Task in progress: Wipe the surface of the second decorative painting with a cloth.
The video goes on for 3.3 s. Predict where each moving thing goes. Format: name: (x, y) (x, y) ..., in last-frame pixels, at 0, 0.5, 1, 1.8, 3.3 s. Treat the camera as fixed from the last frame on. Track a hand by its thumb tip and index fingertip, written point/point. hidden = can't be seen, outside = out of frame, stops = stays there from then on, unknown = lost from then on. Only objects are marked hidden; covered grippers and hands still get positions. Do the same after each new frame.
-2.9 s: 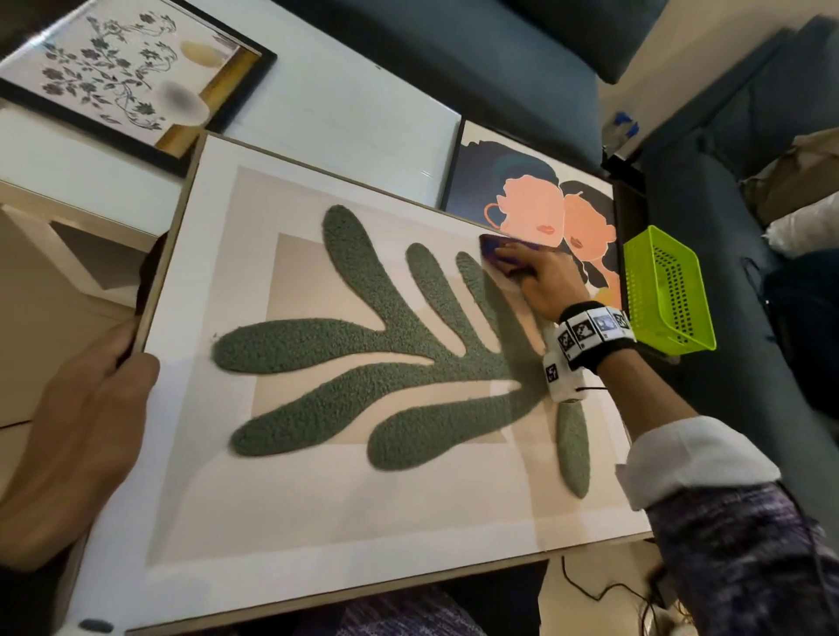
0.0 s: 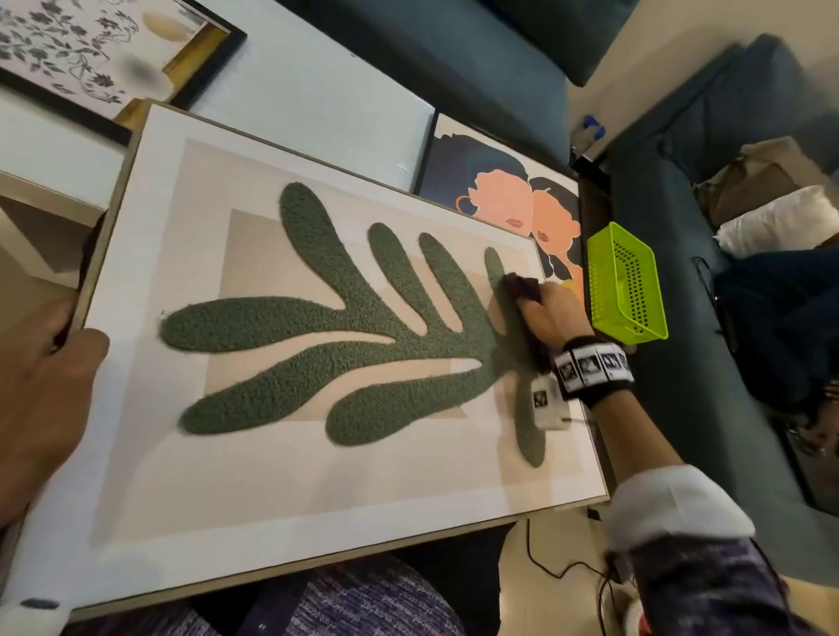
purple and orange checkered cloth: (523, 290) (513, 262) (505, 237) (516, 282) (548, 367)

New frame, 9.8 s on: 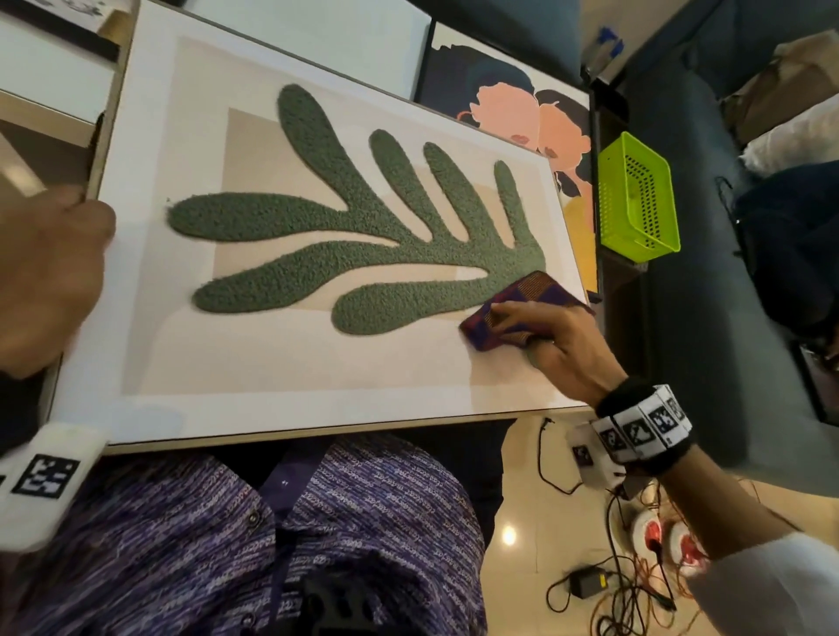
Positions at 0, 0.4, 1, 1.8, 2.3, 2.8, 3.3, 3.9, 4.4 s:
purple and orange checkered cloth: (518, 311) (471, 333) (492, 353) (453, 364) (428, 355) (490, 304) (496, 269) (546, 271) (552, 350)
right hand: (539, 354)/(491, 332) (482, 381)/(437, 345) (487, 390)/(456, 363) (445, 404)/(415, 361) (418, 403)/(387, 355) (509, 320)/(487, 286) (503, 294)/(485, 259) (566, 298)/(538, 265) (556, 382)/(531, 344)

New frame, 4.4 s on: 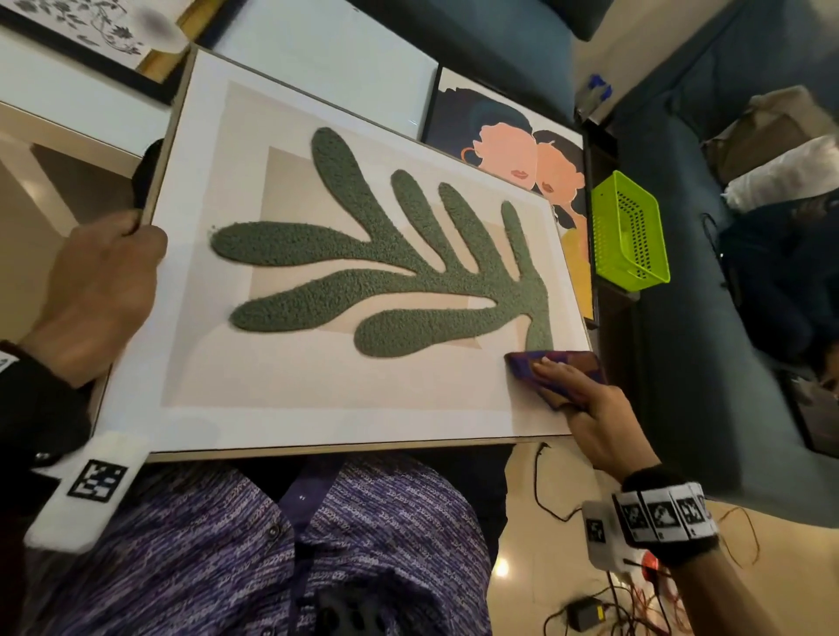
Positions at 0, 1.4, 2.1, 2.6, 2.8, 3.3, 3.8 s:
purple and orange checkered cloth: (554, 372) (524, 317) (530, 313) (485, 334) (491, 324) (422, 340) (397, 336)
left hand: (141, 240)/(155, 251) (155, 228)/(179, 246) (151, 234)/(160, 259) (149, 234)/(159, 262) (151, 235)/(167, 256) (149, 236)/(153, 263) (150, 237)/(157, 264)
right hand: (557, 403)/(535, 366) (536, 355)/(505, 315) (541, 350)/(509, 307) (504, 374)/(464, 328) (500, 366)/(468, 314) (440, 390)/(393, 331) (418, 382)/(369, 326)

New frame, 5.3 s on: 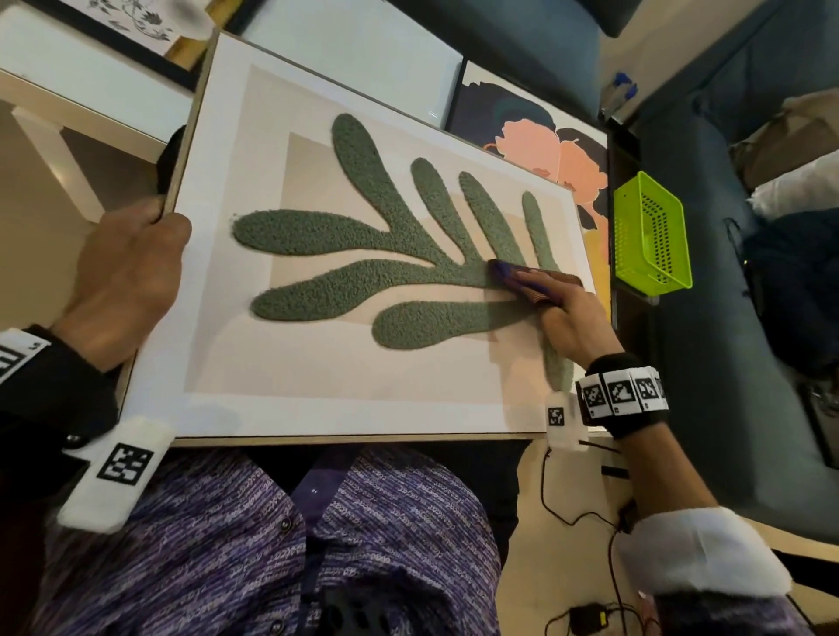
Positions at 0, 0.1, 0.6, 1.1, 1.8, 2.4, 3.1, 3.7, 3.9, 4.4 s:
purple and orange checkered cloth: (528, 281) (544, 278) (555, 284) (552, 269) (529, 221) (544, 251) (558, 299) (485, 210) (472, 186) (526, 281)
left hand: (179, 221)/(193, 241) (181, 220)/(197, 239) (178, 217)/(192, 240) (173, 217)/(181, 246) (181, 217)/(193, 241) (184, 213)/(198, 238) (173, 223)/(184, 246) (161, 220)/(168, 236) (164, 224)/(170, 242) (181, 223)/(210, 237)
right hand: (544, 304)/(516, 271) (552, 302)/(527, 269) (575, 314)/(538, 279) (557, 297)/(538, 258) (545, 250)/(518, 216) (561, 277)/(536, 242) (570, 334)/(543, 292) (497, 228)/(478, 202) (495, 212)/(467, 180) (521, 305)/(507, 265)

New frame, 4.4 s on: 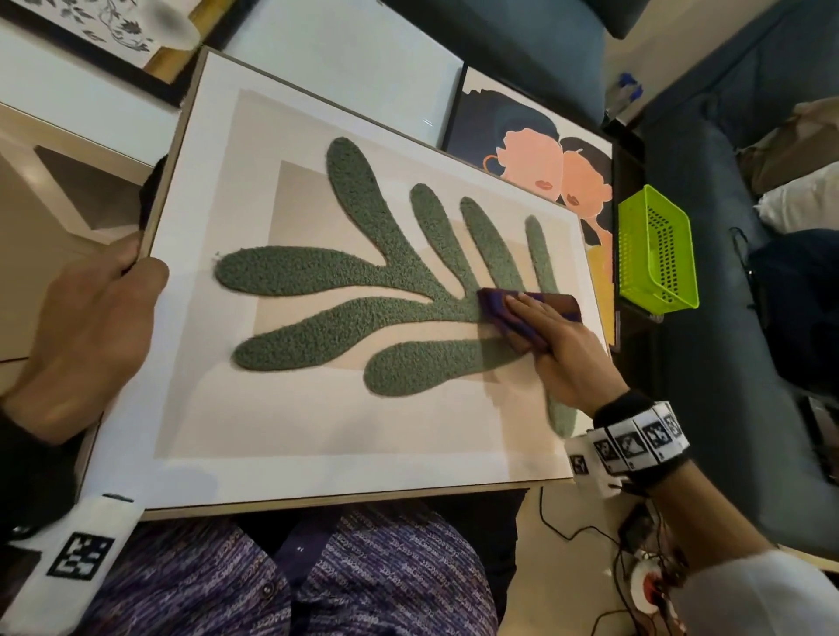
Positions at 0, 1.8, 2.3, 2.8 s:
purple and orange checkered cloth: (527, 315) (445, 214) (518, 346) (446, 296)
left hand: (153, 267)/(186, 280) (136, 273)/(160, 276) unknown
right hand: (522, 339)/(507, 296) (458, 252)/(426, 209) (519, 379)/(491, 328) (452, 337)/(415, 281)

